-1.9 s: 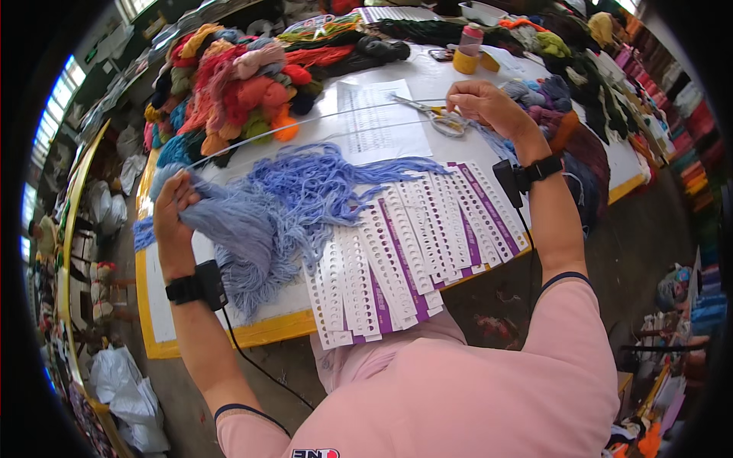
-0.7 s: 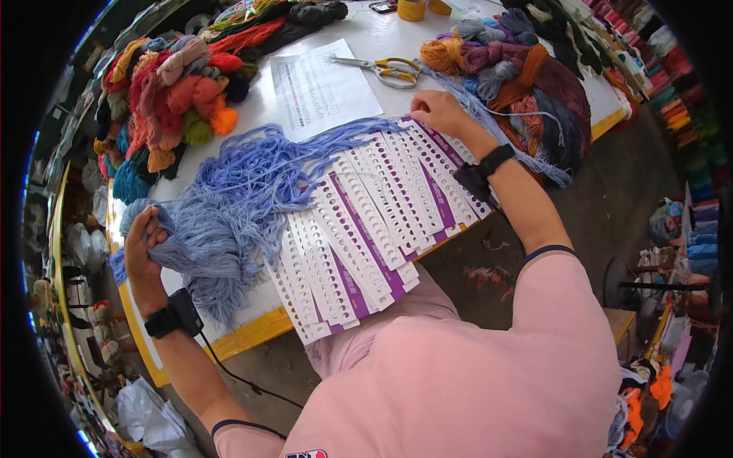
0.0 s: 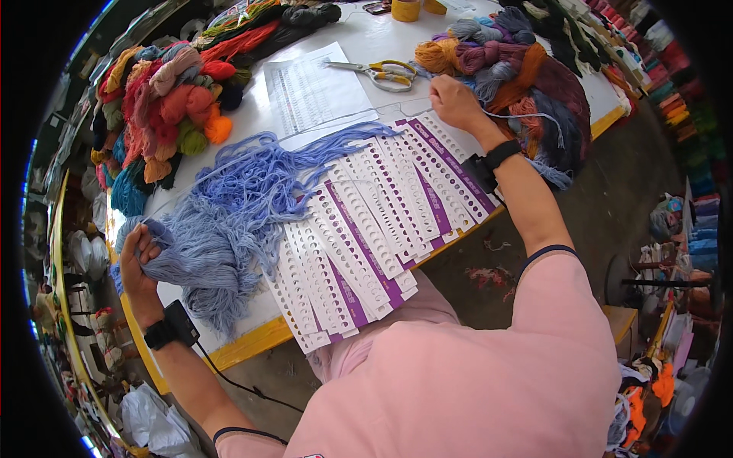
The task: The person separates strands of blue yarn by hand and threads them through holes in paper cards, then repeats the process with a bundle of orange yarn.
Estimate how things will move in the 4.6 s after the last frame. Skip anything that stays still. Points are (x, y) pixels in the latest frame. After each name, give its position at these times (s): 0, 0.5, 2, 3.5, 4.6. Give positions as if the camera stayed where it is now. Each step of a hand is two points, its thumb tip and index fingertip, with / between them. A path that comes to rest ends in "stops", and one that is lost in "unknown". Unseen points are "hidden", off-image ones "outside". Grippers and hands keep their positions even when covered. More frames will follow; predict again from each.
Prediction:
light blue yarn bundle: (200, 258) (197, 256) (195, 262) (235, 244) (180, 253)
light blue yarn strand: (332, 121) (315, 140) hidden (433, 165) (330, 170)
left hand: (136, 228)/(142, 228) (130, 231)/(136, 228) (138, 231)/(144, 221) (320, 207)/(320, 203) (220, 258)/(212, 250)
right hand: (433, 97)/(434, 97) (477, 92)/(478, 92) (425, 73)/(415, 69) (324, 194)/(334, 199) (274, 247)/(284, 245)

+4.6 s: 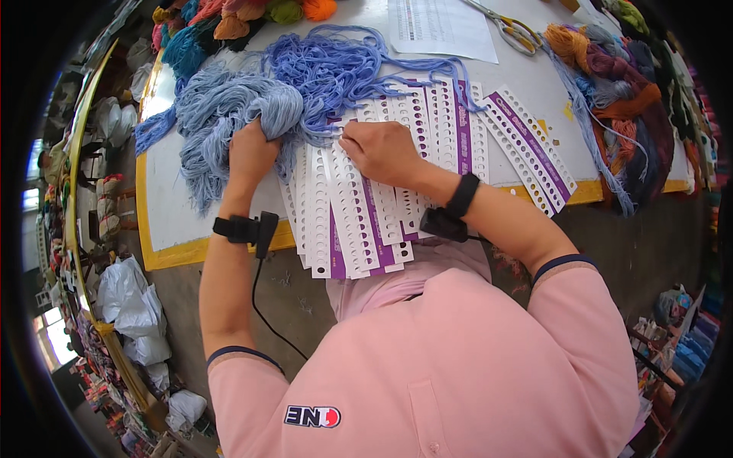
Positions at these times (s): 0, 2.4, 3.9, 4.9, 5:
light blue yarn bundle: (227, 117) (208, 89) (234, 108) (243, 121) (239, 124)
left hand: (272, 135)/(265, 125) (115, 50)/(109, 27) (298, 89)/(313, 70) (310, 98)/(323, 87) (312, 101)/(322, 92)
right hand: (346, 138)/(356, 141) (391, 133)/(387, 130) (312, 96)/(313, 100) (335, 99)/(335, 107) (338, 99)/(337, 104)

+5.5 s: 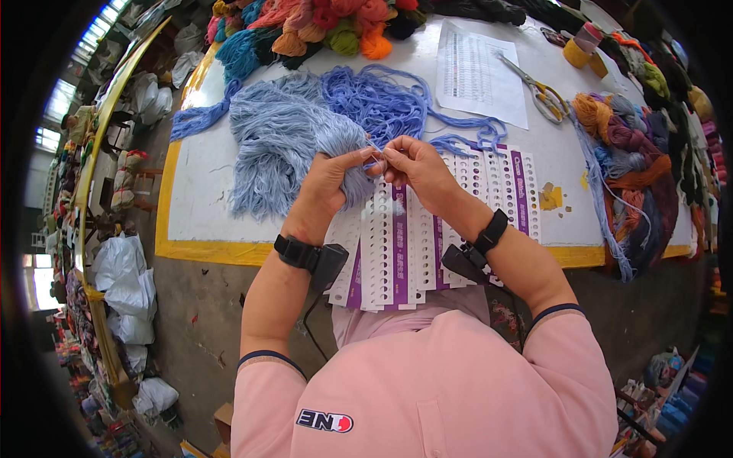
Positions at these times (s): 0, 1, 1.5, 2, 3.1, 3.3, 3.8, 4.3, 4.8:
light blue yarn bundle: (289, 141) (251, 136) (300, 146) (306, 146) (308, 146) (308, 147) (310, 145) (316, 149) (252, 148)
light blue yarn strand: hidden (597, 129) (537, 153) (549, 159) (549, 157) (549, 158) (548, 158) (537, 152) (322, 156)
white and purple punched card: (389, 235) (389, 235) (427, 224) (433, 224) (439, 233) (438, 235) (439, 236) (443, 241) (444, 240)
left hand: (368, 151)/(371, 140) (148, 127)/(153, 117) (395, 159)/(398, 165) (411, 173)/(410, 172) (414, 182)/(415, 184) (398, 179)/(398, 181) (398, 170)/(401, 173) (404, 194)/(406, 187) (192, 113)/(198, 112)
right hand: (387, 150)/(383, 157) (654, 133)/(656, 137) (428, 169)/(429, 174) (435, 166)/(437, 167) (422, 179)/(423, 180) (422, 176)/(424, 179) (419, 185)/(423, 179) (412, 174)/(412, 175) (417, 184)/(418, 183)

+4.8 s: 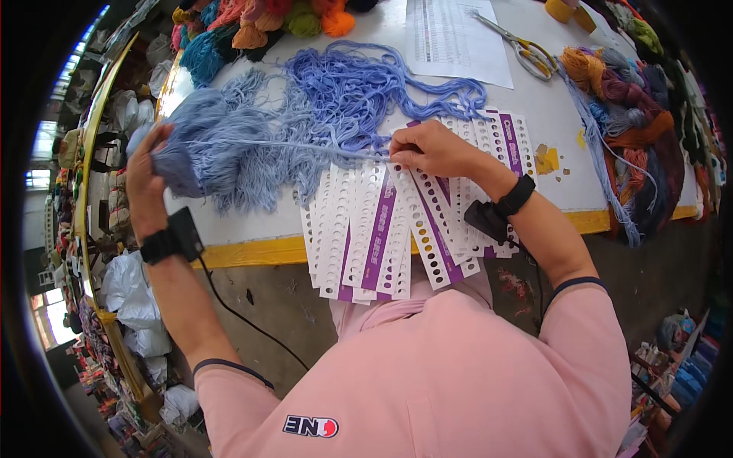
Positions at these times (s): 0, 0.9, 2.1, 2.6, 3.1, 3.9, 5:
light blue yarn bundle: (223, 149) (268, 156) (268, 157) (262, 156) (230, 156) (294, 144) (299, 144)
light blue yarn strand: hidden hidden hidden (371, 143) (622, 140) (550, 129) (542, 137)
white and purple punched card: (378, 231) (378, 231) (378, 231) (378, 231) (378, 231) (442, 215) (444, 214)
left hand: (157, 129)/(163, 126) (355, 134)/(364, 120) (364, 149)/(366, 121) (332, 143)/(342, 138) (161, 130)/(169, 111) (414, 157)/(412, 157) (408, 149)/(402, 140)
right hand: (397, 160)/(398, 159) (375, 140)/(373, 146) (388, 139)/(384, 148) (400, 144)/(400, 158) (677, 145)/(678, 147) (433, 143)/(434, 145) (426, 153)/(431, 159)

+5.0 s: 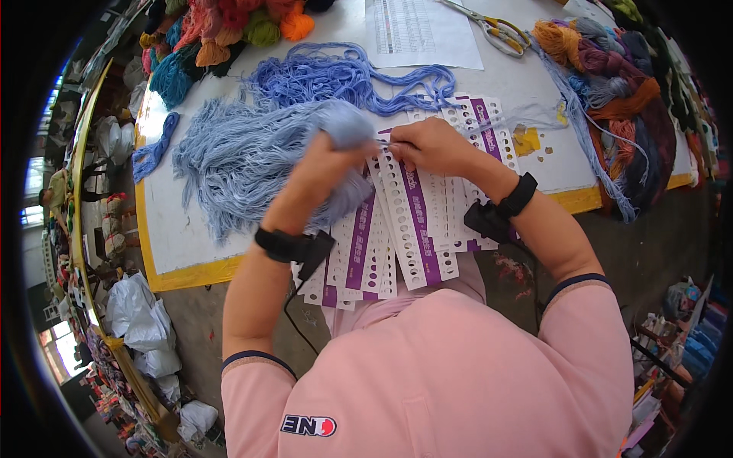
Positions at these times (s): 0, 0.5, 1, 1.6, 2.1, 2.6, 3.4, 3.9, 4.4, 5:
light blue yarn bundle: (266, 158) (230, 162) (256, 167) (256, 167) (242, 166) (239, 158) (284, 144) (280, 150) (270, 153) (276, 124)
light blue yarn strand: (515, 117) (350, 148) hidden hidden hidden hidden hidden hidden hidden hidden
light blue yarn strand: hidden hidden hidden hidden (362, 109) (526, 107) (529, 105) (532, 113) (536, 114) (365, 115)
white and purple punched card: hidden (360, 229) (360, 229) (360, 229) (360, 229) (360, 229) (428, 188) (434, 197) (429, 198) (440, 191)
left hand: (374, 148)/(369, 138) (281, 130)/(302, 121) (336, 142)/(354, 128) (350, 160)/(351, 132) (232, 153)/(245, 149) (310, 118)/(324, 119) (408, 142)/(405, 147) (399, 133)/(405, 133) (382, 130)/(383, 135) (290, 91)/(291, 91)
right hand: (395, 148)/(401, 154) (391, 162)/(393, 163) (360, 155)/(361, 159) (370, 154)/(368, 162) (465, 94)/(457, 103) (456, 117)/(454, 124) (439, 135)/(440, 134) (419, 129)/(420, 131) (413, 129)/(417, 130) (425, 137)/(432, 142)

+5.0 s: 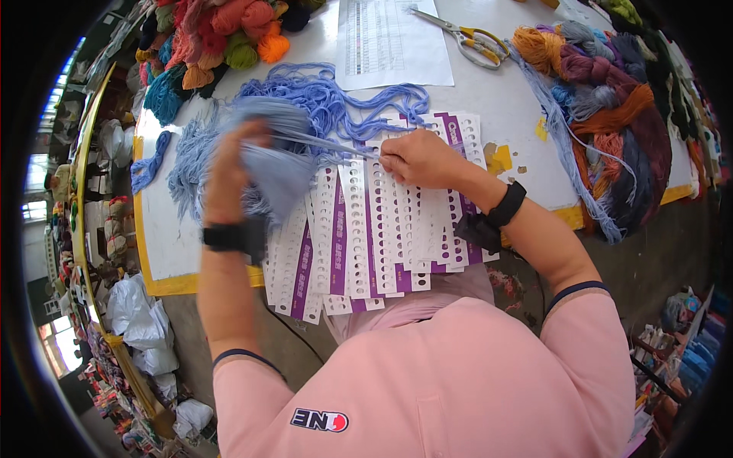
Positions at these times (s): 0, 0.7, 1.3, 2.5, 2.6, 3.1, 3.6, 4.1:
light blue yarn bundle: (246, 155) (253, 177) (252, 179) (253, 183) (246, 187) (226, 180) (194, 196) (246, 180)
light blue yarn strand: hidden hidden hidden (363, 160) (348, 152) (330, 146) (619, 144) (517, 148)
left hand: (257, 122)/(258, 121) (336, 148)/(357, 140) (349, 167)/(351, 144) (343, 174)/(346, 158) (277, 163)/(290, 135) (154, 170)/(166, 146) (102, 208)/(104, 193) (350, 136)/(358, 139)
right hand: (385, 162)/(393, 165) (354, 170)/(356, 172) (373, 161)/(367, 171) (374, 150)/(375, 150) (380, 149)/(380, 148) (416, 146)/(411, 153) (687, 139)/(685, 141) (405, 138)/(408, 141)

